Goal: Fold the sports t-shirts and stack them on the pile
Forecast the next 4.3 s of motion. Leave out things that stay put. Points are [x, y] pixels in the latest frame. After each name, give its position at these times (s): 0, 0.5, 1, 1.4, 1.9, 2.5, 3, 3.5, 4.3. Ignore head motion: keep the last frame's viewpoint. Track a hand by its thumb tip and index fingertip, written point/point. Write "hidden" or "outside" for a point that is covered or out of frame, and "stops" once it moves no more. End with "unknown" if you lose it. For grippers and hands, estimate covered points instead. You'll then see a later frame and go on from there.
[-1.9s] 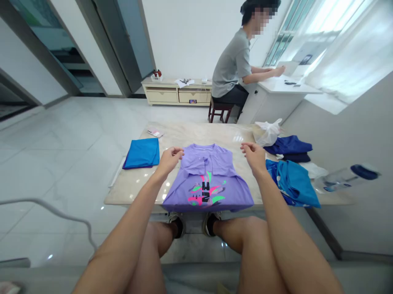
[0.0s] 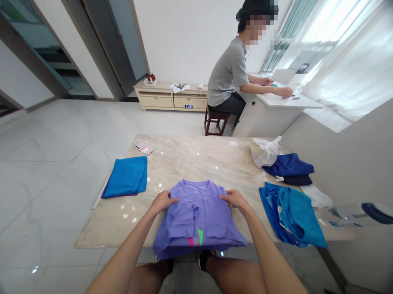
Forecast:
lavender printed t-shirt: [198, 217] [199, 206] [196, 209] [196, 216] stops
left hand: [176, 200]/[171, 201] [175, 172]/[173, 173] [162, 207]/[162, 202] outside/[160, 293] outside outside outside outside outside
right hand: [219, 198]/[223, 199] [217, 167]/[220, 168] [232, 206]/[231, 204] outside/[233, 270] outside/[240, 277] outside/[233, 283] outside/[235, 277] outside/[237, 282] outside/[237, 279]

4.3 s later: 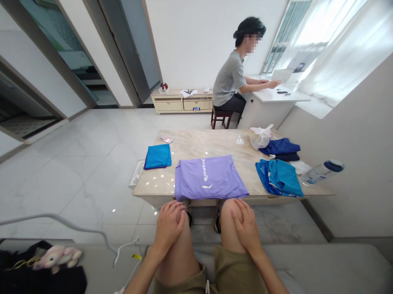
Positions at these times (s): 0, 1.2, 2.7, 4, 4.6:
left hand: [183, 211]/[186, 209] [192, 207]/[195, 206] [200, 204]/[203, 206] [189, 209]/[192, 208] [196, 206]/[199, 206]
right hand: [234, 211]/[235, 200] [235, 212]/[234, 201] [247, 214]/[247, 203] [246, 213]/[246, 202] [241, 212]/[241, 201]

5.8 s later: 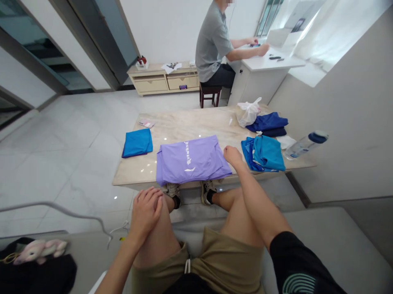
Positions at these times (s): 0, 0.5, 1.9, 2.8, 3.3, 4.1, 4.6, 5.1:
lavender printed t-shirt: [192, 160] [191, 161] [183, 172] [174, 150] [180, 158] [188, 165] [187, 164] [266, 185]
left hand: [159, 199]/[164, 195] [227, 166]/[218, 162] [171, 168]/[167, 168] [154, 140]/[153, 143] [154, 139]/[152, 141] [149, 180]/[154, 180] [159, 189]/[162, 193] [157, 190]/[157, 192]
right hand: [226, 152]/[226, 153] [231, 154]/[229, 155] [192, 167]/[196, 167] [182, 137]/[186, 131] [189, 137]/[192, 139] [193, 159]/[199, 155] [189, 156]/[191, 154] [282, 191]/[287, 184]

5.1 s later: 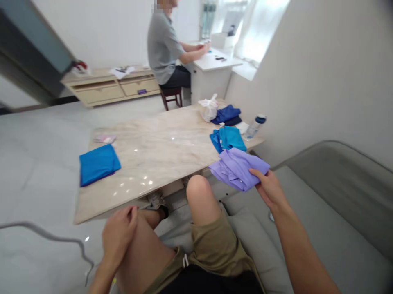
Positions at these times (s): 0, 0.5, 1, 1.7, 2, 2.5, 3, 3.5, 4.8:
lavender printed t-shirt: [238, 169] [258, 142] [230, 142] stops
left hand: [136, 207]/[137, 209] [145, 201]/[142, 204] [141, 202]/[145, 206] [133, 212]/[139, 215] [135, 211]/[139, 215] [136, 211]/[142, 213] [142, 213]/[146, 214] stops
right hand: [249, 170]/[251, 163] [265, 142]/[272, 139] [216, 174]/[213, 173] [185, 181]/[186, 183] [183, 184]/[182, 186] [188, 186]/[186, 186] [193, 185]/[189, 185] stops

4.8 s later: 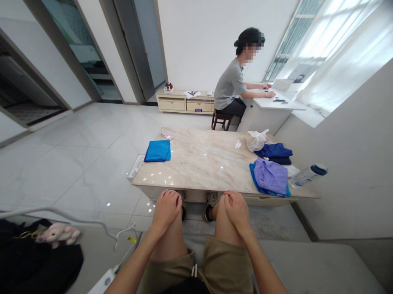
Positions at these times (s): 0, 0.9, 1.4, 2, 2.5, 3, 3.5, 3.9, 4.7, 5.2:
bright blue sports t-shirt: [158, 150] [158, 150] [158, 150] [163, 148] [187, 176] [203, 128] [214, 129] [206, 158] [207, 171] [201, 154]
left hand: [180, 197]/[180, 201] [176, 198]/[178, 201] [167, 162]/[166, 160] [158, 138]/[158, 138] [140, 131]/[139, 140] [116, 75]/[116, 81] [150, 106]/[150, 107] [152, 154]/[149, 154] [207, 158]/[202, 164] [158, 129]/[156, 134]

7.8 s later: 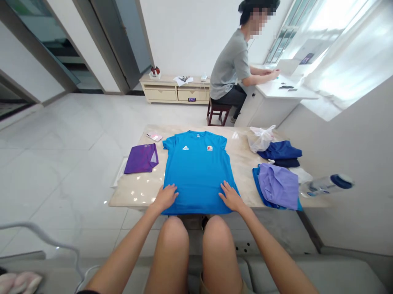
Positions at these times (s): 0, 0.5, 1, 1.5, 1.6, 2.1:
left hand: [180, 191]/[179, 188] [168, 258]/[172, 236] [162, 255]/[163, 234] stops
right hand: [219, 190]/[220, 185] [223, 254]/[234, 231] [231, 255]/[240, 232] [226, 255]/[236, 232] [227, 257]/[237, 233] [248, 229]/[243, 218]

